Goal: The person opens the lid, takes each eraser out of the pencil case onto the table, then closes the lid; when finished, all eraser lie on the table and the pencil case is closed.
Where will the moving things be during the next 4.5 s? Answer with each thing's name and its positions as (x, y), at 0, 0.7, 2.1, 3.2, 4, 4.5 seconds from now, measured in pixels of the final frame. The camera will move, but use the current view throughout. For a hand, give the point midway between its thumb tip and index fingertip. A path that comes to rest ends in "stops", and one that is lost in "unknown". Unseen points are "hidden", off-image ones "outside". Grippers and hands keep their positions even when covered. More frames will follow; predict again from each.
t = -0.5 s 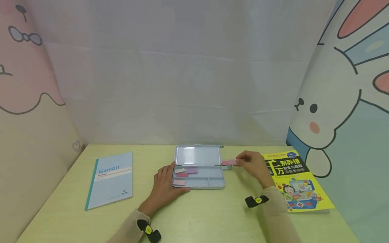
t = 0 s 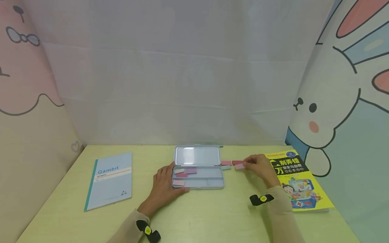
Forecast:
right hand: (242, 163) (240, 165) (232, 159) (201, 170) (195, 168) (194, 170)

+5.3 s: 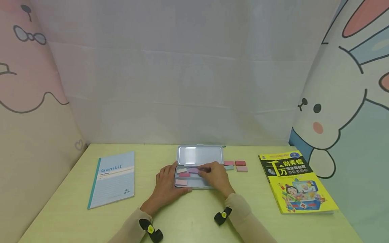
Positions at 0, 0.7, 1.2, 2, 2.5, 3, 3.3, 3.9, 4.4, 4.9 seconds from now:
purple eraser: (194, 171) (195, 171) (198, 171) (215, 171) (230, 172) stops
right hand: (197, 171) (197, 172) (200, 170) (217, 169) (231, 170) (233, 170) (231, 172) (233, 172) (230, 166) (216, 165)

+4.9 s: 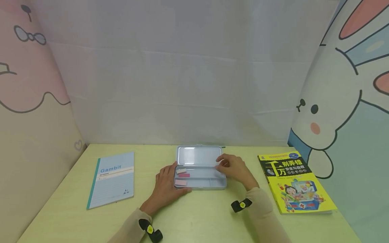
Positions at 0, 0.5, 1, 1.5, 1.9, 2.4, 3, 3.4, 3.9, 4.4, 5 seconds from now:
dark pink eraser: (184, 175) (184, 175) (184, 175) (184, 175) (184, 175) (185, 175) (190, 173) (204, 171) (219, 168) (232, 170) (242, 173)
right hand: (216, 165) (202, 171) (193, 174) (188, 177) (188, 178) (188, 176) (191, 172) (206, 170) (220, 167) (234, 167) (245, 171)

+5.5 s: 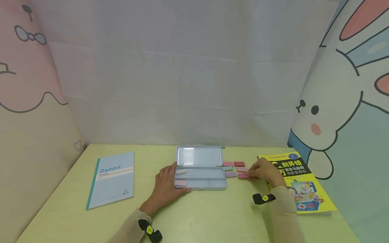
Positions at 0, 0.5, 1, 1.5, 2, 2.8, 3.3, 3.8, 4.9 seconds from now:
pale pink eraser: (180, 183) (180, 183) (180, 183) (180, 183) (180, 183) (180, 183) (180, 183) (180, 183) (206, 175)
right hand: (247, 174) (246, 175) (239, 168) (226, 163) (203, 174) (190, 182) (186, 184) (183, 184) (210, 174)

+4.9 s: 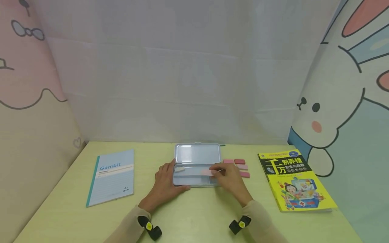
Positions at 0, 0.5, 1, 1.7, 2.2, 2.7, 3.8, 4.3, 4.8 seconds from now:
pale pink eraser: (207, 173) (222, 172) (230, 176) (232, 180) stops
right hand: (211, 172) (226, 171) (234, 174) (235, 178) (235, 179) (229, 173) (199, 169) (186, 169) (180, 169)

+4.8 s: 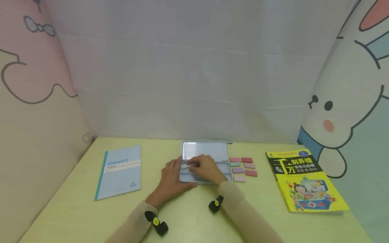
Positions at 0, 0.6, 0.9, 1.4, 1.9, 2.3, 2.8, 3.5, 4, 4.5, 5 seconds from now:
white eraser: (186, 166) (186, 166) (187, 166) (192, 162) (199, 162) (210, 163) (226, 166) (242, 172) (253, 179) stops
right hand: (187, 167) (186, 168) (188, 168) (192, 164) (198, 163) (210, 163) (226, 166) (242, 172) (253, 180) (253, 181) (253, 174)

